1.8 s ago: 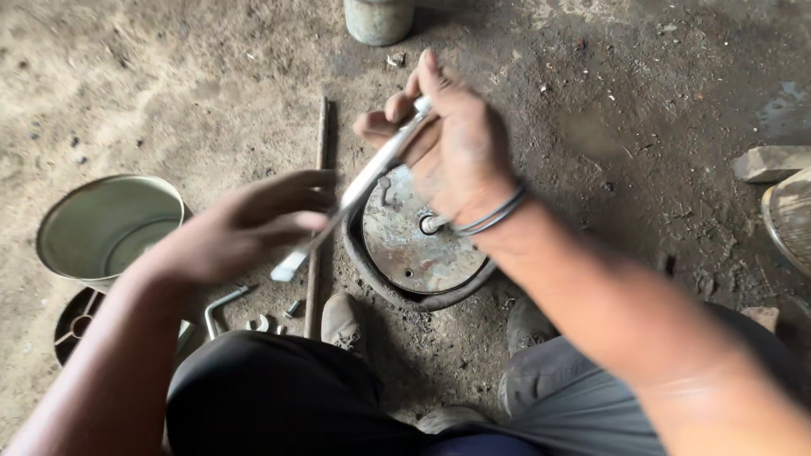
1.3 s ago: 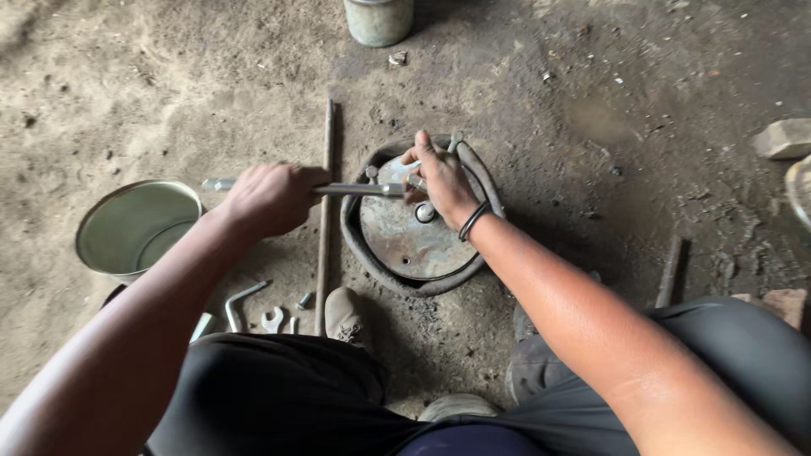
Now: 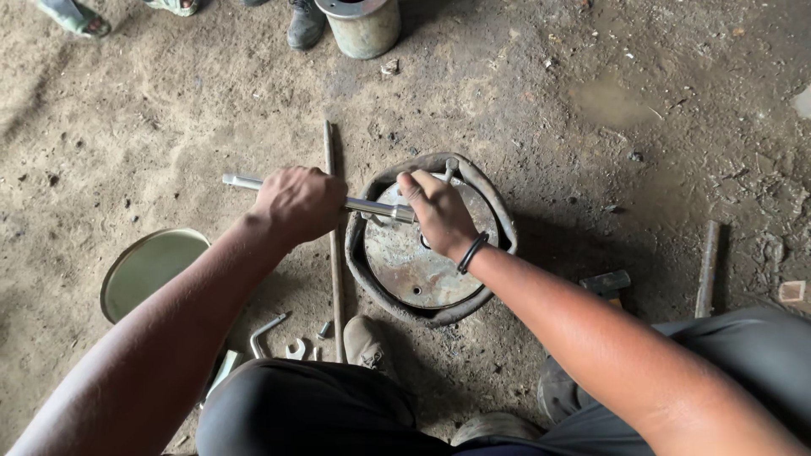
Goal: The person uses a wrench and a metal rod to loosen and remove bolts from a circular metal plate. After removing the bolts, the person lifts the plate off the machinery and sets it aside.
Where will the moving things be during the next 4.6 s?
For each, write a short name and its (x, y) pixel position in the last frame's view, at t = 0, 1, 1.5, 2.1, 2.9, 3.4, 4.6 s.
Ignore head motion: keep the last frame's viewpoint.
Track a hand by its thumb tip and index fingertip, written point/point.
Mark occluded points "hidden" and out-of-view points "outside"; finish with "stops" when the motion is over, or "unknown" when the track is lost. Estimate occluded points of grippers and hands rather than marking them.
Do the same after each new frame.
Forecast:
long shiny steel socket bar: (319, 198) (302, 237) (455, 326) (305, 228) (369, 136) (331, 163) (320, 148)
L-shaped steel socket wrench: (430, 228) (415, 237) (414, 232) (420, 226) (414, 228) (418, 237) (410, 231)
left hand: (330, 198)/(315, 212) (269, 236)/(252, 262) (490, 407)/(487, 424) (310, 225)/(315, 220) (358, 122)/(356, 120) (323, 151)/(312, 164) (321, 152)/(322, 156)
right hand: (407, 176)/(401, 196) (398, 180)/(409, 203) (407, 160)/(395, 195) (399, 163)/(401, 192) (409, 177)/(403, 187) (405, 182)/(414, 214) (389, 180)/(405, 197)

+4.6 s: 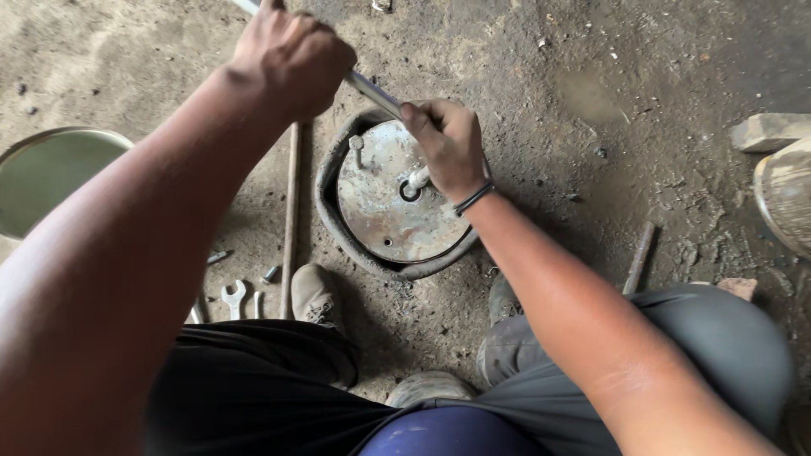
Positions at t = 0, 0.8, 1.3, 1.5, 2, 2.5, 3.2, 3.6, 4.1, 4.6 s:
long shiny steel socket bar: (327, 61) (430, 33) (348, 50) (306, 111) (424, 274) (398, 278) (349, 59) (322, 106) (444, 255) (302, 224)
left hand: (325, 68)/(324, 74) (422, 19)/(418, 20) (347, 37)/(332, 49) (309, 89)/(292, 81) (450, 315)/(409, 296) (424, 280)/(421, 286) (363, 75)/(355, 77) (346, 103)/(333, 122) (459, 267)/(442, 249) (332, 212)/(320, 198)
right hand: (408, 113)/(415, 138) (438, 84)/(431, 119) (395, 115)/(401, 141) (389, 116)/(410, 150) (437, 96)/(417, 128) (423, 105)/(411, 149) (412, 122)/(411, 152) (399, 114)/(417, 150) (411, 100)/(397, 141) (406, 106)/(404, 156)

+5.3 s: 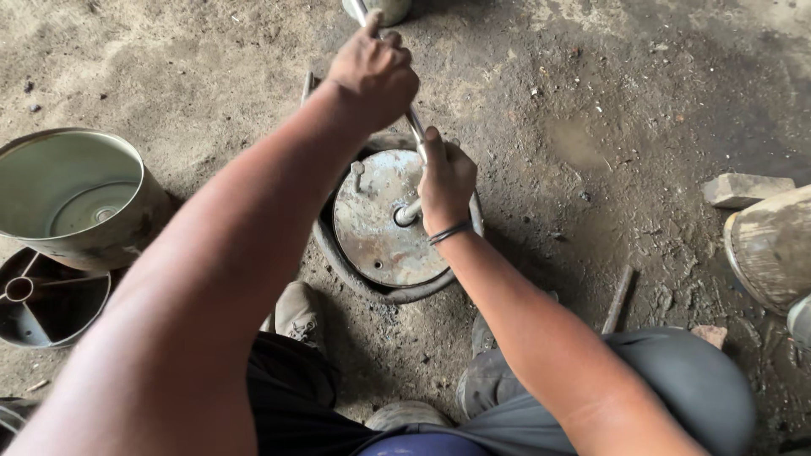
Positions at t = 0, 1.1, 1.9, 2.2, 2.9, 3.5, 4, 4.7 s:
long shiny steel socket bar: (390, 73) (421, 300) (361, 72) (432, 63) (313, 150) (480, 289) (314, 194) (315, 119)
L-shaped steel socket wrench: (418, 205) (422, 198) (443, 193) (445, 190) (442, 194) (439, 198) (462, 211) (437, 202)
left hand: (399, 101)/(381, 95) (445, 307)/(436, 311) (371, 102)/(360, 97) (431, 78)/(425, 74) (334, 162)/(315, 173) (503, 291)/(501, 288) (345, 204)/(334, 206) (304, 127)/(279, 130)
right hand: (433, 130)/(428, 162) (409, 161)/(405, 193) (420, 135)/(433, 167) (445, 115)/(439, 154) (400, 172)/(398, 190) (437, 130)/(414, 170) (414, 174)/(422, 194) (406, 147)/(406, 164)

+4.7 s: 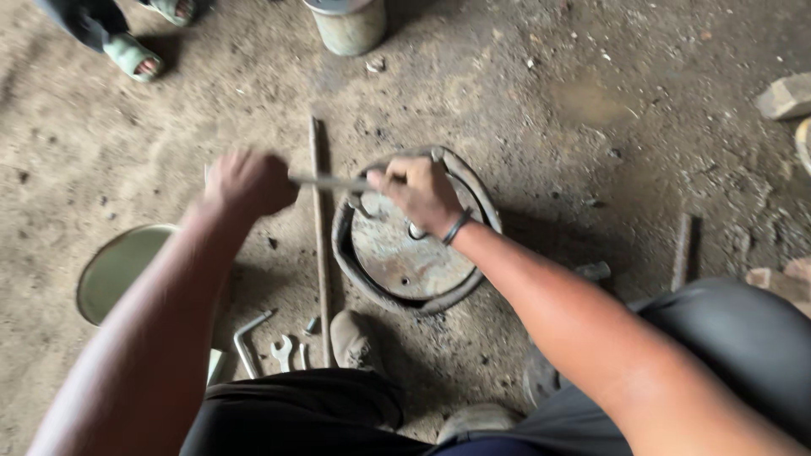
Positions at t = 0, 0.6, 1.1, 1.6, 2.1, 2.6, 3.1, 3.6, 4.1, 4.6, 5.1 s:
long shiny steel socket bar: (291, 177) (479, 293) (305, 255) (308, 142) (361, 127) (303, 162) (349, 276) (464, 284) (319, 240) (311, 121) (342, 111)
L-shaped steel socket wrench: (417, 220) (406, 214) (423, 223) (407, 223) (401, 224) (396, 224) (411, 219) (409, 203) (423, 211) (397, 214) (393, 219)
left hand: (289, 185)/(269, 194) (528, 326)/(526, 337) (313, 271)/(309, 270) (305, 147)/(301, 152) (348, 105)/(345, 96) (304, 158)/(296, 155) (375, 274)/(368, 286) (478, 268)/(473, 268) (356, 236)/(343, 238) (338, 152)/(336, 150) (358, 132)/(356, 132)
right hand: (370, 180)/(382, 193) (379, 182)/(388, 212) (375, 179)/(398, 201) (374, 178)/(401, 190) (370, 173)/(399, 182) (352, 186)/(369, 184) (368, 178)/(386, 197) (389, 160)/(389, 188) (378, 186)/(386, 194) (364, 165)/(382, 185) (371, 155)/(380, 177)

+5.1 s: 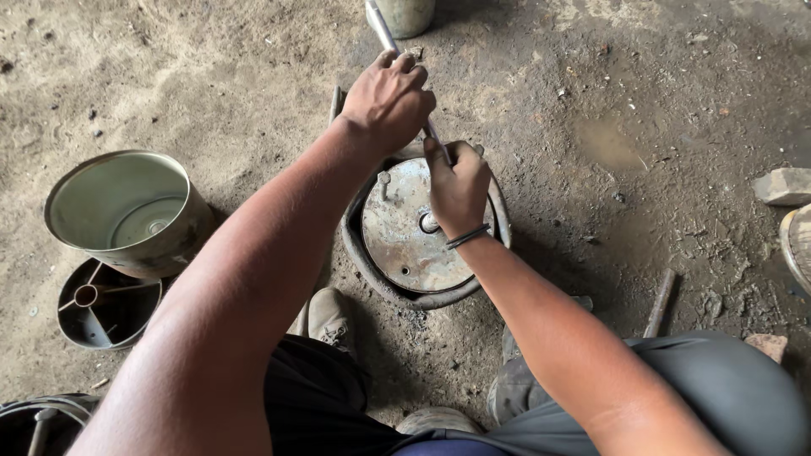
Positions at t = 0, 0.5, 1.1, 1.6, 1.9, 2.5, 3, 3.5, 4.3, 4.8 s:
long shiny steel socket bar: (409, 86) (408, 92) (475, 305) (452, 315) (455, 316) (191, 190) hidden hidden hidden hidden
L-shaped steel socket wrench: (436, 214) (437, 215) (439, 210) (438, 212) (440, 210) (453, 210) (454, 215) (447, 209) (428, 207) (419, 205)
left hand: (418, 113)/(414, 112) (427, 116)/(408, 114) (495, 273)/(498, 288) (465, 238)/(467, 260) (465, 242)/(471, 260) (180, 117)/(202, 144) (263, 301)/(252, 294) (341, 195)/(347, 166) (461, 190)/(458, 178) (440, 216)/(465, 183)
right hand: (430, 141)/(432, 166) (419, 152)/(431, 172) (440, 142)/(430, 175) (426, 166)/(428, 193) (422, 168)/(433, 192) (437, 163)/(442, 186) (443, 176)/(443, 202) (439, 165)/(438, 192) (399, 203)/(407, 179) (416, 204)/(413, 213)

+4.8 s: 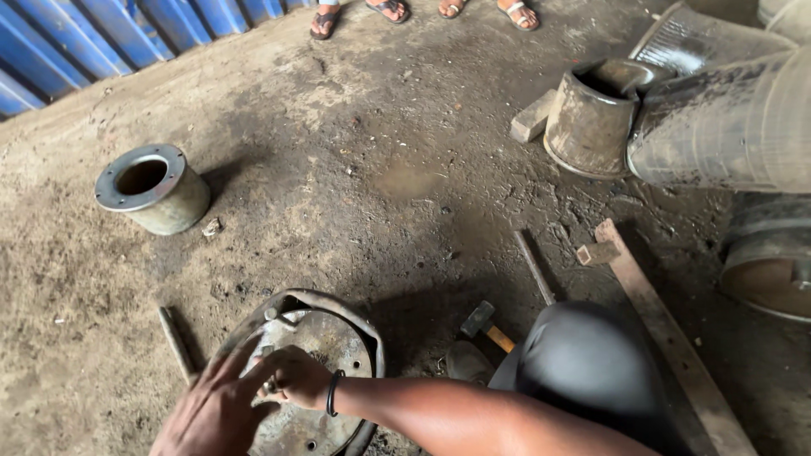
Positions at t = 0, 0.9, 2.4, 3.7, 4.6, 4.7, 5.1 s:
L-shaped steel socket wrench: (272, 383) (268, 394) hidden (280, 400) (298, 372) (298, 362) (288, 368)
left hand: (279, 399)/(282, 353) (264, 403)/(251, 411) (303, 403)/(286, 383) (259, 393)/(285, 368) (301, 398)/(276, 378) (302, 397)/(274, 365) (302, 393)/(302, 385)
right hand: (268, 384)/(271, 394) (253, 355)/(259, 380) (276, 364)/(277, 369) (273, 382)/(280, 390) (268, 368)/(278, 360) (273, 371)/(278, 360) (247, 353)/(255, 356)

